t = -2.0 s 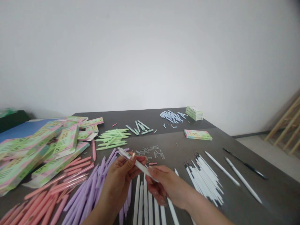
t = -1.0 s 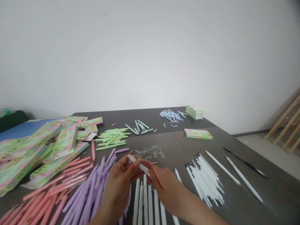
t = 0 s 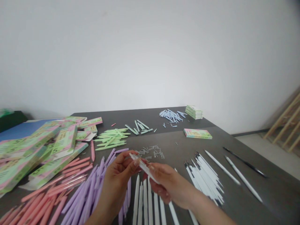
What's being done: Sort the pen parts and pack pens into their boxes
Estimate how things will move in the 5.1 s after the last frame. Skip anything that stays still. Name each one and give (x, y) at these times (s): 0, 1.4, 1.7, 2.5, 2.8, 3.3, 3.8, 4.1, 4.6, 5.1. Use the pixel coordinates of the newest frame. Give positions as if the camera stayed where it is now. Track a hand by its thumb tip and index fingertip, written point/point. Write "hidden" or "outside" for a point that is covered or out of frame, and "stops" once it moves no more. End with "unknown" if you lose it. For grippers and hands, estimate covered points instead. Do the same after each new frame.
left hand: (140, 160)/(138, 155) (140, 158)/(136, 163) (138, 156)/(135, 160) (142, 164)/(143, 157) (141, 166)/(144, 161) (141, 164)/(144, 158) (138, 161)/(141, 157) (137, 158)/(139, 157) (137, 157)/(140, 161) (142, 163)/(141, 160)
right hand: (150, 169)/(146, 180) (146, 174)/(144, 187) (147, 177)/(143, 180) (148, 171)/(145, 184) (148, 175)/(152, 190) (150, 174)/(144, 167) (150, 173)/(154, 187) (150, 175)/(155, 188) (151, 172)/(149, 186) (150, 173)/(154, 187)

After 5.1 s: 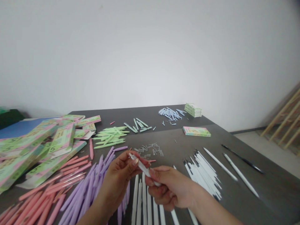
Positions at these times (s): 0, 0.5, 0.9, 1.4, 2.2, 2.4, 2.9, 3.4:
white pen: (144, 169) (143, 170) (143, 170) (144, 178) (145, 174) (145, 177) (145, 177) (142, 171)
left hand: (140, 160)/(140, 158) (140, 160)/(139, 161) (138, 158)/(138, 160) (139, 154)/(137, 158) (143, 156)/(135, 150) (142, 159)/(134, 154) (142, 158)/(134, 153) (140, 157)/(129, 149)
right hand: (149, 171)/(153, 184) (146, 171)/(152, 188) (144, 170)/(151, 187) (144, 173)/(136, 186) (145, 169)/(143, 186) (144, 170)/(142, 187) (144, 171)/(141, 186) (142, 174)/(140, 185)

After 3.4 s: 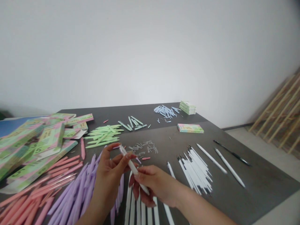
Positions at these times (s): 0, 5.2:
white pen: (134, 169) (211, 162)
white pen: (212, 159) (198, 159)
right hand: (134, 173)/(132, 184) (177, 151)/(174, 159)

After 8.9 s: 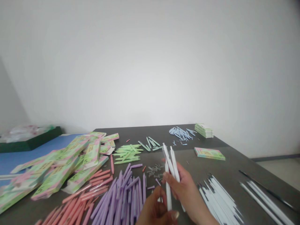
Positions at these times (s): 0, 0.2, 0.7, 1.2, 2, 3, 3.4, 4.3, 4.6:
bunch of white pens: (172, 172) (165, 170) (177, 169) (181, 167) (166, 173) (159, 186) (181, 173) (175, 183) (175, 181)
green and pink pen box: (92, 154) (92, 154) (97, 143) (102, 135) (142, 164) (138, 168) (141, 169) (136, 169) (140, 173)
left hand: (178, 213)/(168, 206) (173, 208)/(165, 201) unknown
right hand: (165, 172)/(163, 167) (161, 168)/(159, 161) (171, 163)/(172, 156) (174, 161)/(176, 158) (165, 177)/(162, 171) (156, 181)/(150, 187) (179, 164)/(173, 163) (168, 182)/(169, 156) (167, 181)/(174, 152)

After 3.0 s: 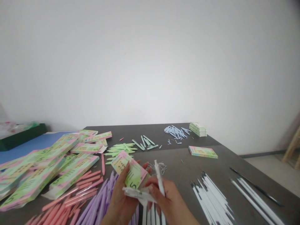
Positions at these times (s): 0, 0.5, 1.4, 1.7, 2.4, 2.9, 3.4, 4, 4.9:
bunch of white pens: (152, 189) (176, 175) (170, 186) (170, 183) (171, 167) (175, 163) (179, 169) (181, 174) (180, 174)
green and pink pen box: (130, 171) (133, 173) (127, 174) (132, 178) (147, 183) (149, 182) (151, 182) (157, 181) (153, 181)
left hand: (135, 166)/(139, 163) (138, 169)/(139, 164) (135, 168)/(138, 163) (139, 170)/(142, 164) (148, 186)/(156, 170) (150, 191)/(163, 184) (152, 191)/(161, 190) (153, 192)/(163, 188) (151, 189)/(160, 179)
right hand: (150, 184)/(144, 191) (174, 165)/(168, 164) (163, 186)/(164, 156) (162, 185)/(169, 152) (167, 160)/(174, 147) (174, 151)/(171, 149) (178, 162)/(174, 161) (179, 165)/(180, 171) (178, 166)/(180, 172)

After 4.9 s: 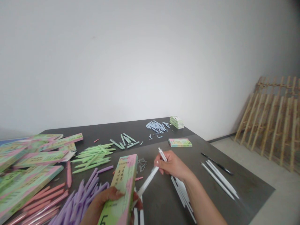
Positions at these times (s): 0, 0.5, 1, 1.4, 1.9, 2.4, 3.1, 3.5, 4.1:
bunch of white pens: (157, 171) (158, 170) (155, 169) (163, 161) (159, 169) (144, 178) (135, 183) (135, 184) (130, 185)
green and pink pen box: (121, 189) (117, 189) (124, 190) (117, 183) (108, 181) (100, 180) (102, 179) (102, 181) (91, 178)
left hand: (126, 194)/(138, 180) (124, 191)/(135, 183) (129, 189)/(136, 175) (123, 178)/(126, 170) (118, 176)/(120, 167) (111, 175)/(113, 164) (116, 176)/(117, 171) (117, 177)/(118, 171) (107, 175)/(113, 162)
right hand: (155, 163)/(158, 168) (155, 158)/(152, 158) (152, 152)/(154, 150) (165, 144)/(167, 144) (159, 161)/(167, 156) (141, 179)/(141, 173) (127, 190)/(120, 184) (130, 188)/(124, 187) (118, 196)/(114, 180)

